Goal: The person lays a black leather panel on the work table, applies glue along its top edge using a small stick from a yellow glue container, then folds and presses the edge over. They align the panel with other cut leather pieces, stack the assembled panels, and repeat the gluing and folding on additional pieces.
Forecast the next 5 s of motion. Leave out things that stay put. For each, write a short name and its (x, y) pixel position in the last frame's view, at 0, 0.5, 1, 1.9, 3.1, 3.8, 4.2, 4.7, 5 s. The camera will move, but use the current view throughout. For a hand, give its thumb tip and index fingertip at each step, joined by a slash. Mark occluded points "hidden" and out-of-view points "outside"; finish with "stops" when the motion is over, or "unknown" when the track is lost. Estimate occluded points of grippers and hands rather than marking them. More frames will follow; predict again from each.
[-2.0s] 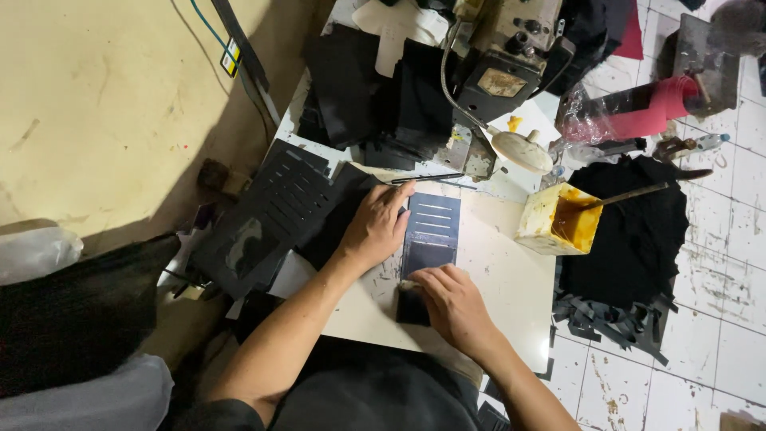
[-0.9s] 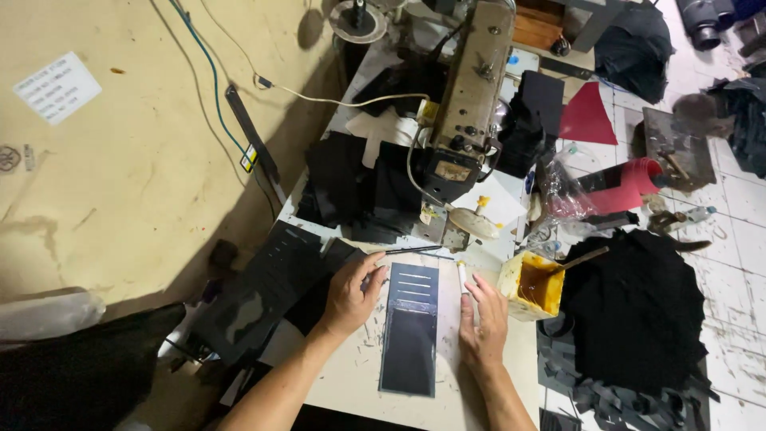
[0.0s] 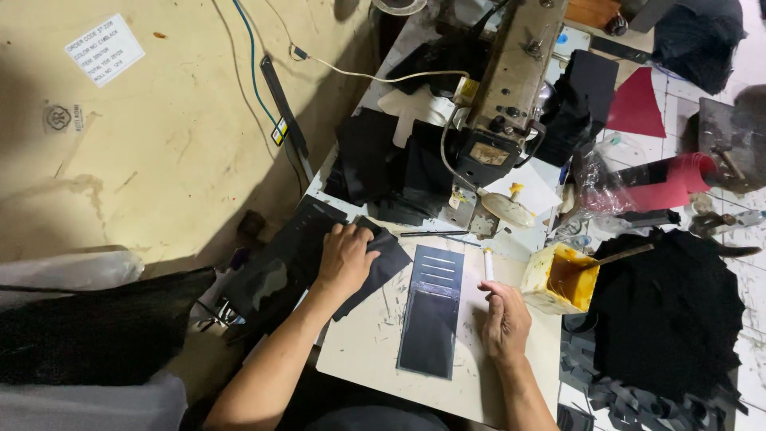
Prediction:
slotted black leather panel: (431, 312) (431, 312) (431, 312) (431, 312) (431, 312) (437, 308) (447, 316) stops
small white glue stick: (488, 266) (488, 266) (488, 266) (488, 266) (488, 266) (581, 267) (567, 252) (512, 303) (463, 292)
black rectangular lining piece: (371, 268) (352, 267) (348, 262) (415, 369) (377, 262) (372, 256) stops
left hand: (374, 252)/(368, 242) (344, 233)/(339, 217) (355, 289)/(353, 275) (414, 354)/(401, 368) (356, 268)/(346, 266) (427, 308)/(432, 270) (432, 308)/(460, 266) (433, 313)/(436, 274) (432, 317)/(435, 281)
right hand: (492, 295)/(481, 282) (372, 294)/(392, 265) (378, 262)/(386, 267) (436, 425)/(449, 375) (473, 275)/(498, 258) (591, 274)/(595, 259) (563, 252)/(567, 248) (521, 301)/(518, 290) (469, 290)/(466, 283)

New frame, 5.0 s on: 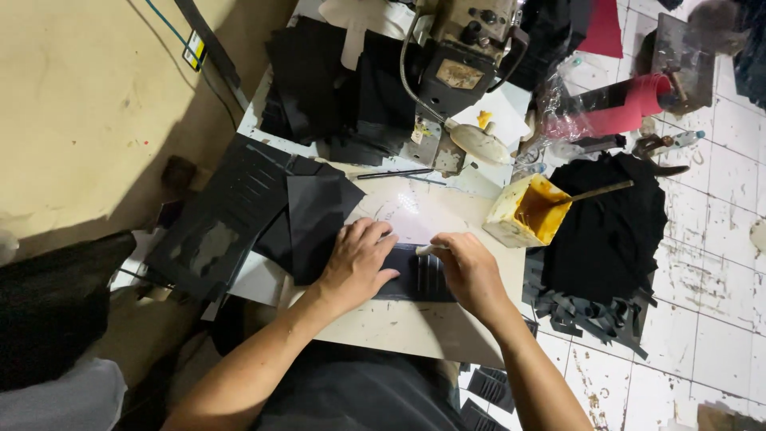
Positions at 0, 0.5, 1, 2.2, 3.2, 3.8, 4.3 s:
slotted black leather panel: (407, 272) (407, 270) (406, 272) (392, 268) (397, 238) stops
small white glue stick: (427, 250) (420, 278) (417, 267) (468, 197) (457, 202) stops
black rectangular lining piece: (315, 225) (315, 225) (315, 225) (315, 225) (399, 294) (398, 314) (390, 301)
left hand: (394, 275)/(396, 238) (395, 273)/(396, 241) (395, 274)/(395, 244) (385, 271)/(371, 232) (403, 353)/(383, 292) (400, 324)/(395, 296) (380, 266)/(366, 273)
right hand: (434, 248)/(430, 241) (431, 280)/(421, 272) (427, 268)/(417, 267) (467, 217)/(462, 200) (409, 347)/(404, 342) (421, 303)/(452, 263) (417, 278)/(440, 248)

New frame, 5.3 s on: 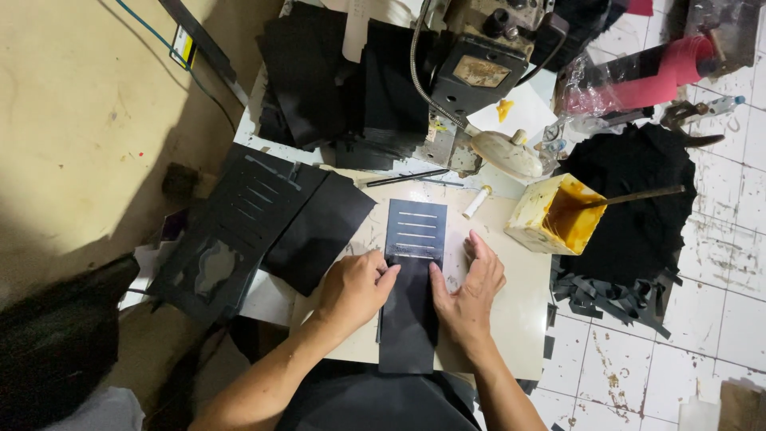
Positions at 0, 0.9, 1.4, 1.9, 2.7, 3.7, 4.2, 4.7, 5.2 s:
black rectangular lining piece: (409, 314) (404, 320) (400, 326) (409, 328) (426, 364) (428, 366) (437, 378) (437, 385) (435, 396)
left hand: (396, 271)/(380, 277) (395, 288)/(394, 259) (378, 259)/(390, 252) (388, 260)/(402, 232) (388, 304)/(386, 274) (398, 301)/(399, 281) (428, 303)/(432, 275) (408, 305)/(407, 272) (393, 216)/(389, 188)
right hand: (428, 265)/(471, 230) (416, 259)/(464, 223) (422, 257)/(476, 215) (406, 288)/(440, 236) (420, 243)/(439, 204) (430, 260)/(462, 216) (436, 261)/(466, 221) (440, 262)/(467, 224) (463, 205)/(468, 200)

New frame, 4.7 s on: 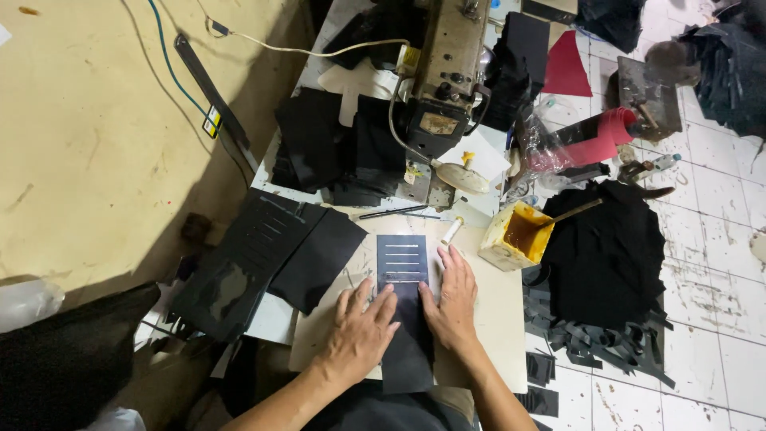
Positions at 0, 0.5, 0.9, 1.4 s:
small white glue stick: (451, 231) (454, 224) (531, 240) (523, 228)
left hand: (397, 325)/(393, 293) (378, 249)/(373, 226) (380, 250)/(379, 240) (374, 220)/(373, 208)
right hand: (422, 286)/(441, 250) (437, 238)/(441, 233) (523, 261)/(530, 242) (526, 227)/(532, 218)

